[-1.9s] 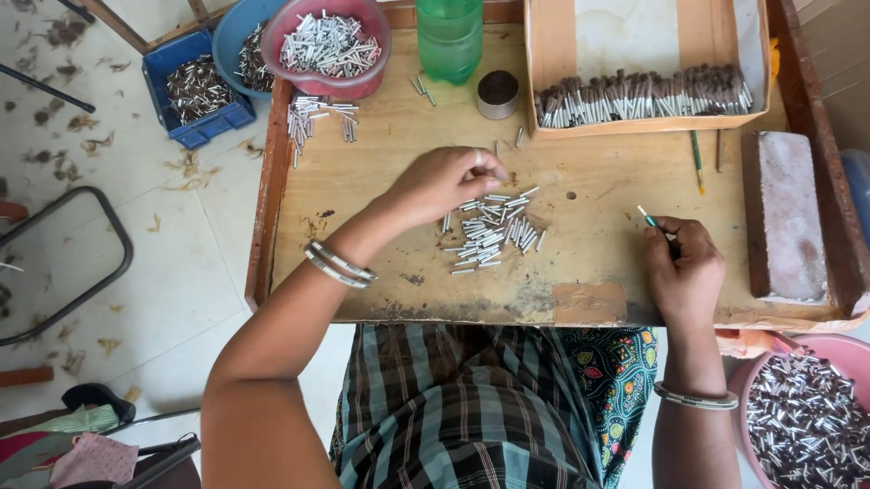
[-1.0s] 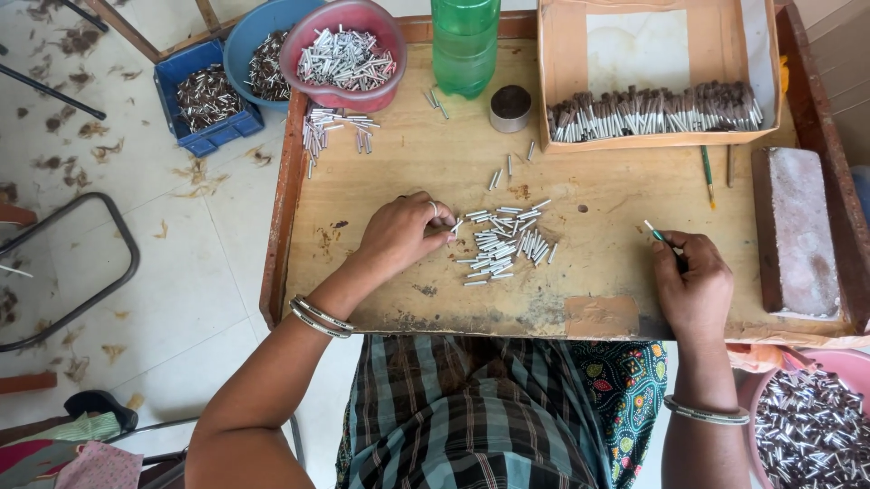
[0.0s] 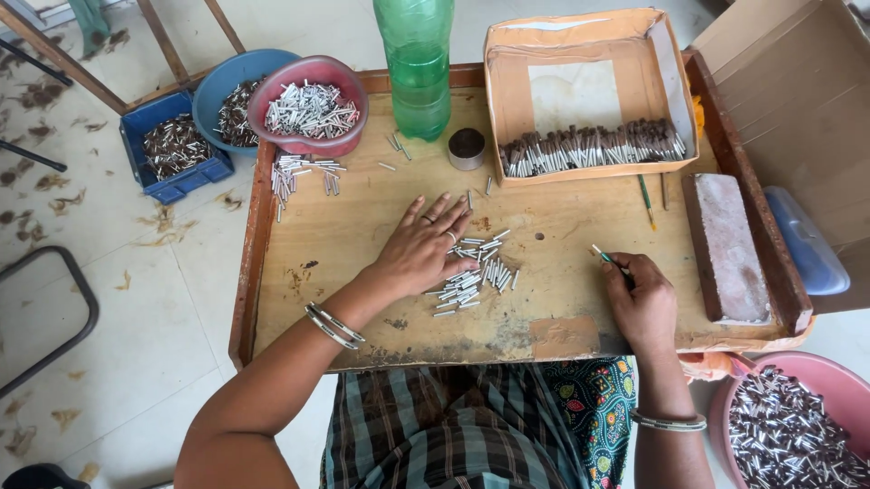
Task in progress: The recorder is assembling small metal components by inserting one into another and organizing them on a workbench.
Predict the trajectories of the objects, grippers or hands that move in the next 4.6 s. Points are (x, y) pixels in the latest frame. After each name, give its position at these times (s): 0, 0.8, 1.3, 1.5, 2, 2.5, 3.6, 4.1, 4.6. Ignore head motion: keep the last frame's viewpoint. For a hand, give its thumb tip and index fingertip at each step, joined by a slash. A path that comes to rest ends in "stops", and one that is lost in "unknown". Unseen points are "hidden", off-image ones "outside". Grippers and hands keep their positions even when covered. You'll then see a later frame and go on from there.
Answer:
green-handled pin tool: (605, 257) (598, 260) (596, 261) (594, 262) (613, 280) (596, 296) (579, 306) stops
small silver ferrule: hidden hidden hidden hidden (417, 316) (391, 285) stops
small silver ferrule: hidden hidden hidden hidden hidden hidden (431, 324) (390, 302) (337, 268)
left hand: (473, 255)/(468, 203) (472, 230)/(470, 228) (429, 199)/(435, 196) (392, 232)/(392, 224) (425, 302)/(420, 296) (427, 308)/(423, 304) (439, 308)/(427, 301) (379, 289)/(366, 285) (449, 331)/(440, 323)
right hand: (608, 265)/(614, 259) (602, 268)/(608, 260) (599, 267)/(603, 261) (600, 270)/(604, 263) (611, 285)/(611, 287) (594, 300)/(595, 297) (581, 310)/(582, 303) stops

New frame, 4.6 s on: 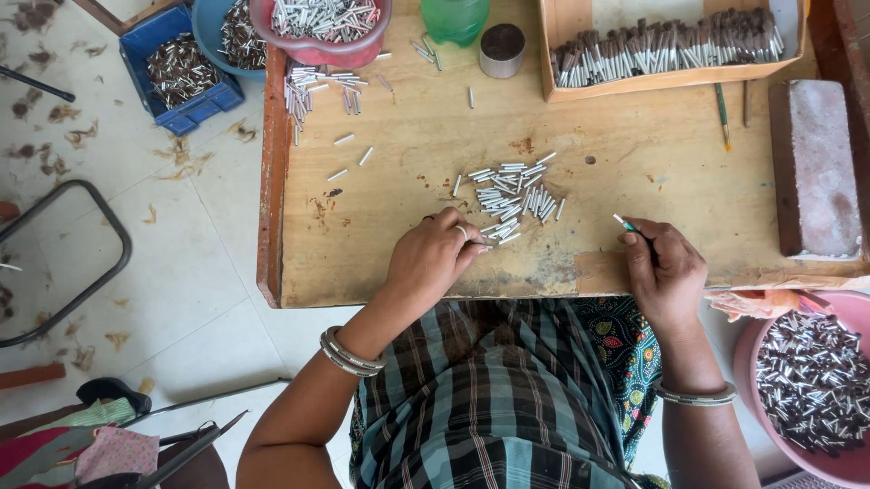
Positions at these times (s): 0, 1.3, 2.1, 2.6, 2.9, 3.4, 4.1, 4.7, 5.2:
green-handled pin tool: (628, 227) (557, 288) (555, 293) (561, 325) (591, 314) (629, 273) (557, 289) (552, 294) (570, 331)
silver ferrule with brown bristles: (485, 243) hidden (532, 276) (547, 286) (562, 305) (598, 256) (649, 212) stops
silver ferrule with brown bristles: hidden hidden hidden hidden hidden (489, 225) (511, 250) (537, 278) (555, 297)
left hand: (484, 249)/(474, 240) (516, 271)/(505, 262) (544, 286)/(539, 282) (535, 284)/(545, 283) (546, 306)/(551, 288) (490, 245)/(486, 231) (511, 276)/(507, 266) (537, 288)/(536, 284) (534, 289)/(539, 294)
right hand: (631, 231)/(633, 225) (552, 295)/(553, 282) (553, 302)/(553, 289) (545, 331)/(553, 324) (560, 315)/(564, 315) (609, 268)/(614, 261) (547, 296)/(551, 281) (552, 303)/(557, 293) (545, 338)/(553, 333)

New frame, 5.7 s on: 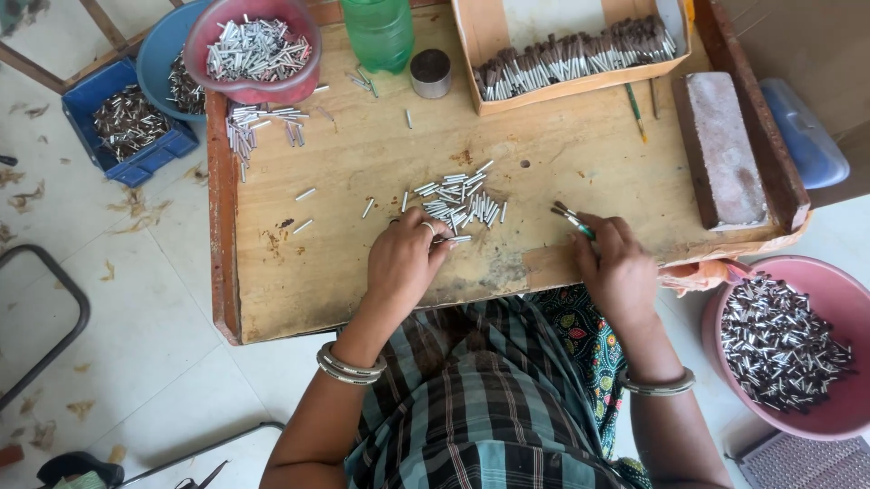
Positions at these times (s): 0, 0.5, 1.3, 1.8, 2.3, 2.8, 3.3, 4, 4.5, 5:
green-handled pin tool: (585, 230) (496, 246) (505, 288) (499, 293) (538, 320) (534, 319) (555, 245) (507, 289) (531, 300) (543, 310)
silver ferrule with brown bristles: (458, 239) (461, 249) (466, 269) (468, 280) (497, 301) (503, 313) (561, 218) stops
silver ferrule with brown bristles: hidden hidden hidden hidden hidden hidden (471, 261) (479, 273) (485, 284) (504, 303)
left hand: (452, 245)/(442, 238) (467, 244)/(466, 234) (470, 279)/(472, 269) (479, 289)/(479, 282) (499, 308)/(510, 302) (491, 315)/(494, 314) (468, 267)/(459, 262) (476, 277)/(477, 272) (499, 297)/(489, 291) (499, 306)/(501, 301)
right hand: (577, 234)/(584, 223) (483, 251)/(484, 227) (506, 299)/(508, 287) (507, 304)/(507, 290) (512, 326)/(519, 321) (510, 323)/(515, 320) (546, 253)/(554, 237) (508, 299)/(513, 287) (510, 318)/(512, 303) (514, 316)/(518, 314)

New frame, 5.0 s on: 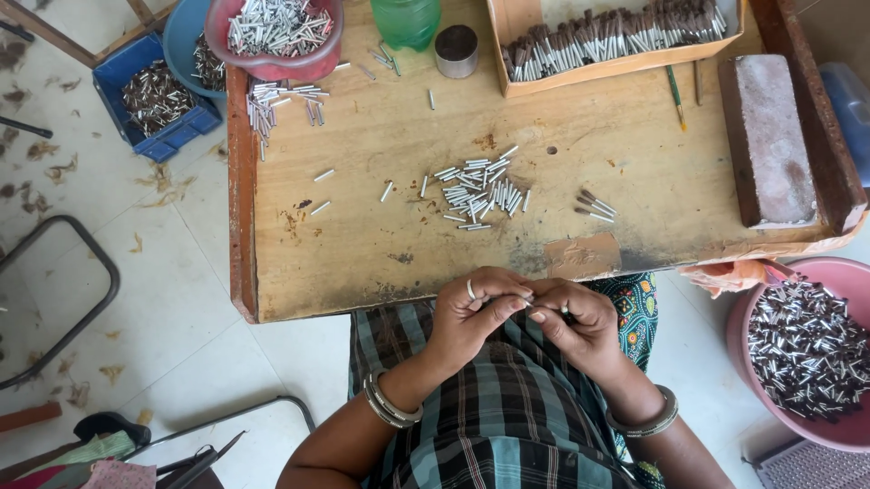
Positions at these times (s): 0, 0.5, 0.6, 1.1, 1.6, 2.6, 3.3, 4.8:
green-handled pin tool: (564, 310) (600, 239) (582, 241) (536, 263) (530, 279) (558, 304) (571, 275) (529, 277)
silver ferrule with brown bristles: (527, 303) (579, 227) (591, 219) stops
silver ferrule with brown bristles: hidden hidden hidden (463, 219) (484, 260) (525, 289) (537, 264) (589, 224)
left hand: (519, 303)/(521, 298) (448, 226)/(440, 215) (446, 225)/(435, 219) (468, 223)/(456, 218) (489, 269)/(482, 259) (520, 292)/(524, 287) (496, 256)/(496, 239) (498, 260)/(498, 252)
right hand: (534, 314)/(538, 313) (586, 245)/(600, 236) (582, 245)/(581, 225) (531, 268)/(525, 250) (523, 291)/(532, 276) (529, 310)/(535, 307) (551, 278)/(558, 270) (532, 287)/(538, 276)

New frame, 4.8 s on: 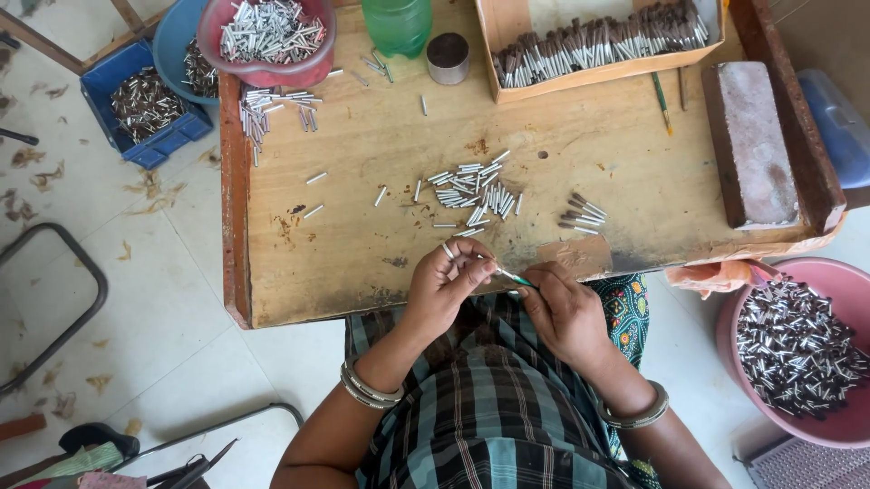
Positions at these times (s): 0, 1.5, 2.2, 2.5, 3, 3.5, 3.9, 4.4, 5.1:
green-handled pin tool: (519, 280) (532, 291) (519, 286) (519, 286) (542, 314) (552, 302) (526, 224) (445, 228) (442, 229)
silver ferrule with brown bristles: (491, 264) (577, 219) (577, 219) (577, 219) (577, 219) (577, 219) hidden hidden hidden
silver ferrule with brown bristles: hidden (494, 265) (488, 266) (492, 269) (509, 281) (522, 298) (537, 261) (556, 217) (556, 217)
left hand: (488, 264)/(488, 256) (502, 276)/(499, 261) (486, 273)/(488, 266) (503, 281)/(500, 272) (501, 278)/(509, 280) (509, 297)/(518, 294) (437, 385)/(441, 340) (333, 372)/(334, 352) unknown
right hand: (523, 290)/(528, 279) (513, 288)/(512, 274) (521, 295)/(525, 287) (523, 295)/(526, 287) (523, 321)/(526, 317) (527, 307)/(531, 309) (528, 233)/(530, 210) (461, 231)/(450, 218) (461, 239)/(464, 225)

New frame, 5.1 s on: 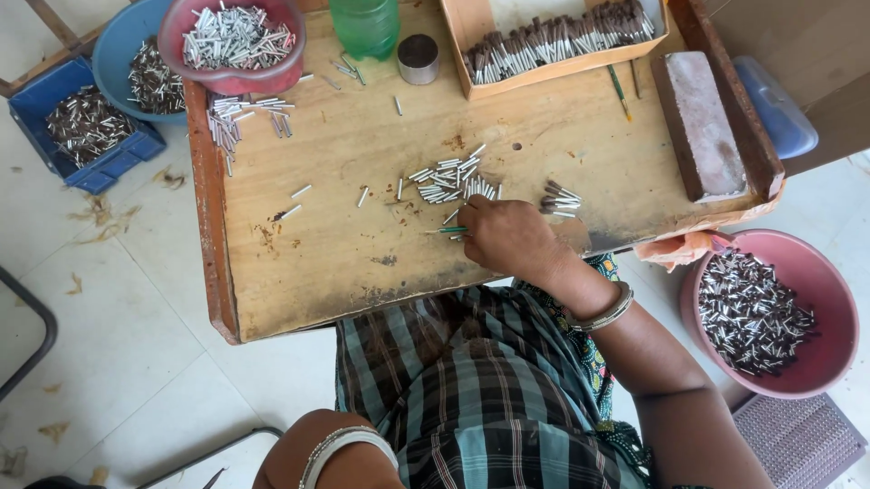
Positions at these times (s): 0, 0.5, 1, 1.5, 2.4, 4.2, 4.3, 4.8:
green-handled pin tool: (450, 231) (457, 243) (490, 237) (513, 259) (506, 278) (432, 256) (445, 247) (519, 278)
silver ferrule with brown bristles: hidden hidden hidden (475, 241) (475, 269) (571, 219) stops
small silver ferrule: hidden hidden hidden hidden (441, 237) (441, 237) (441, 237) (473, 272)
right hand: (469, 240)/(471, 226) (474, 251)/(475, 235) (498, 247)/(499, 223) (507, 264)/(509, 241) (512, 290)/(515, 278) (462, 248)/(448, 231) (466, 248)/(456, 234) (509, 287)/(509, 269)

